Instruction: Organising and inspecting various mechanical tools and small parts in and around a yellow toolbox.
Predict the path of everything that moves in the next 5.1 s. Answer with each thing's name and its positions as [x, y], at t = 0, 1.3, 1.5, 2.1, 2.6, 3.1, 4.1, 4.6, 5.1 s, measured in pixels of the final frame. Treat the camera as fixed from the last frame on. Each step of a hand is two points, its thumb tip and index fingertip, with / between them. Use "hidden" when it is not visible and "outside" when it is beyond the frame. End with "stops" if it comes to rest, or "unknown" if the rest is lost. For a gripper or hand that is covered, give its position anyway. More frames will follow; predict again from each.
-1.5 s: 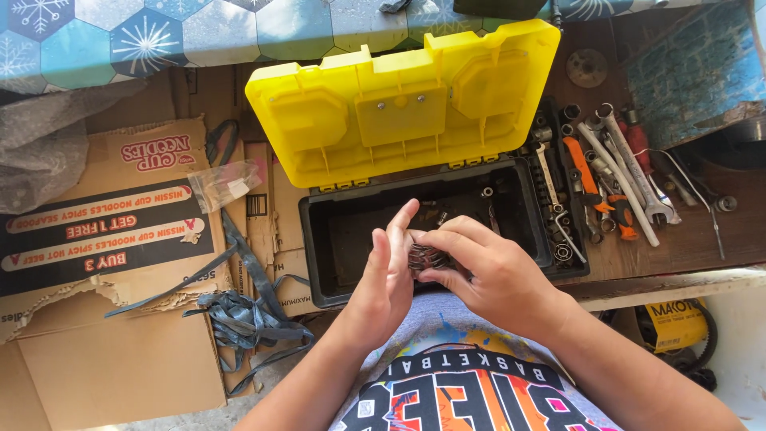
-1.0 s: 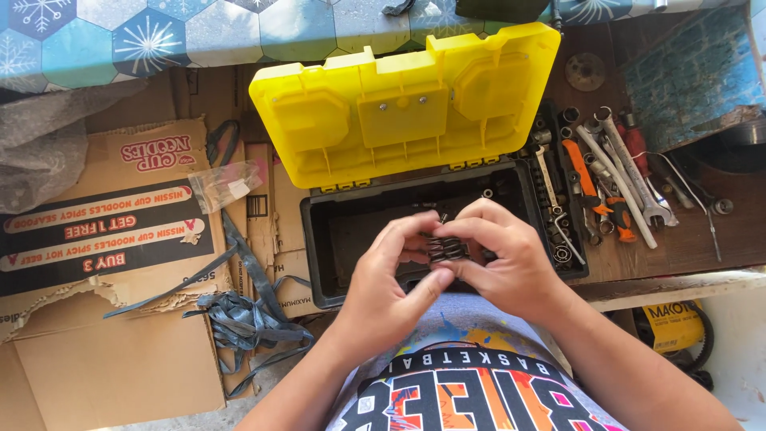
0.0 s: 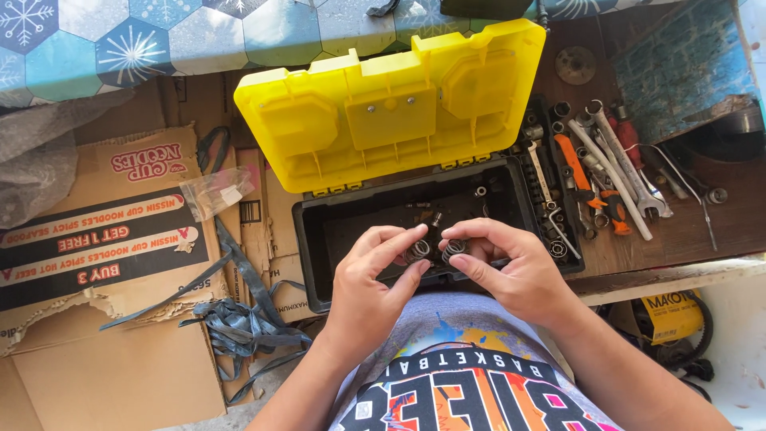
dark metal coil spring: [454, 249] [463, 229] [464, 226] [442, 229] [607, 54] outside outside hidden hidden
dark metal coil spring: [420, 249] [382, 257] [388, 246] [411, 249] [396, 245] [409, 225] outside hidden hidden
left hand: [427, 268]/[422, 228] [379, 229]/[395, 239] [378, 214]/[407, 215] [416, 224]/[441, 213] [408, 218]/[430, 212] [394, 192]/[442, 194] [414, 235]/[412, 211] [384, 265]/[389, 237] [381, 243]/[377, 228]
right hand: [459, 262]/[452, 237] [465, 222]/[464, 209] [480, 195]/[466, 182] [439, 241]/[445, 209] [576, 71]/[603, 47] [511, 141]/[511, 122] [602, 9]/outside [468, 249]/[458, 234] [431, 230]/[426, 226]

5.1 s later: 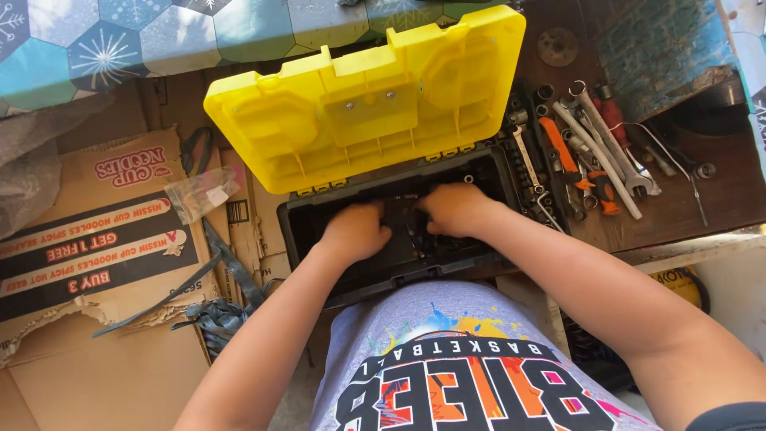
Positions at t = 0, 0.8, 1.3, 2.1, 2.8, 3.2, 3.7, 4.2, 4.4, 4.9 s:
small grey metal fitting: hidden [366, 227] [410, 203] [438, 212] [528, 227] hidden hidden hidden hidden hidden
slim silver socket: hidden [431, 210] [461, 181] [606, 202] hidden hidden hidden hidden hidden hidden
left hand: [384, 232]/[380, 217] [370, 230]/[367, 219] [406, 211]/[411, 191] [441, 221]/[439, 204] [519, 226]/[517, 214] [405, 238]/[401, 208] [418, 230]/[422, 225] [404, 222]/[398, 208] [407, 226]/[405, 207] [414, 246]/[424, 226]
right hand: [435, 217]/[429, 213] [442, 215]/[444, 207] [469, 203]/[477, 188] [599, 209]/[615, 202] [533, 240]/[536, 200] [583, 174]/[590, 149] [447, 208]/[444, 205] [449, 220]/[434, 214] [448, 220]/[441, 220] [449, 215]/[441, 210]

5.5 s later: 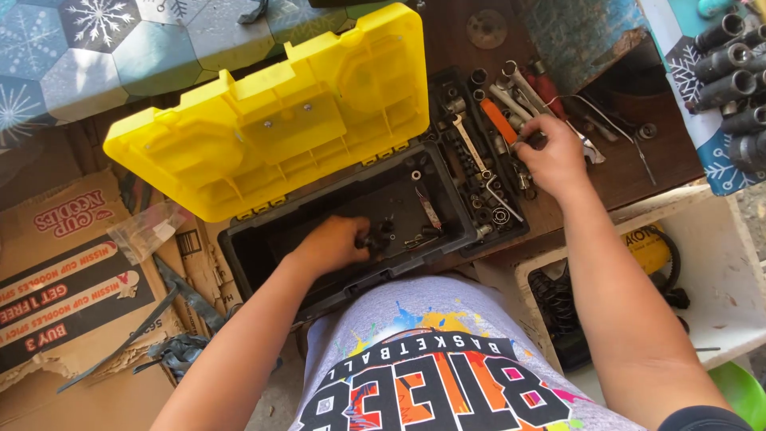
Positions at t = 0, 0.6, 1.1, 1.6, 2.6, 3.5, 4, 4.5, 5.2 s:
handful of small metal fittings: [364, 242] [329, 219] [282, 265] [288, 261] [398, 224] hidden hidden hidden hidden
left hand: [365, 254]/[363, 239] [327, 225]/[326, 213] [280, 266]/[281, 242] [285, 254]/[286, 242] [378, 206]/[398, 192] [290, 361]/[297, 386] unknown
right hand: [517, 147]/[524, 131] [401, 213]/[388, 200] [365, 234]/[356, 229] [354, 250]/[353, 245] [483, 184]/[487, 157] [507, 144]/[517, 113] [403, 194]/[388, 183] [411, 204]/[414, 199] [413, 207]/[413, 202]

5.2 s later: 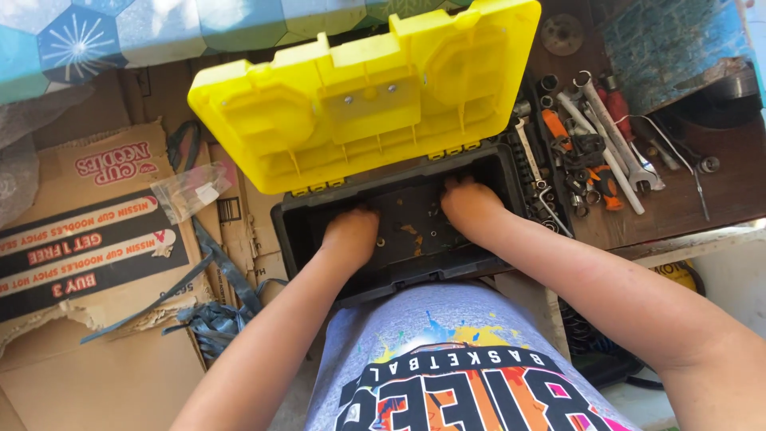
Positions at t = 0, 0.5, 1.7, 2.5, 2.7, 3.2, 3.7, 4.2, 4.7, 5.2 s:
reddish metal tool with round silver head: hidden hidden [442, 244] [439, 224] [458, 217] [477, 209] [477, 206] [422, 223] [558, 192] [603, 207]
small dark bolt: hidden hidden hidden [408, 211] [411, 214] [437, 213] [423, 226] [418, 219] [552, 191] hidden
left hand: [364, 228]/[366, 225] [379, 251]/[375, 234] [403, 243]/[400, 234] [407, 216]/[405, 217] [408, 211]/[410, 213] [430, 216]/[432, 215] [375, 181]/[431, 183] [388, 197]/[427, 183] [445, 232]/[452, 212] [435, 234]/[441, 218]
right hand: [457, 206]/[457, 201] [458, 217]/[452, 210] [448, 255]/[450, 247] [440, 244]/[434, 240] [449, 221]/[430, 218] [467, 213]/[452, 205] [451, 214]/[450, 211] [425, 229]/[427, 216] [567, 191]/[553, 187] [593, 200]/[588, 205]

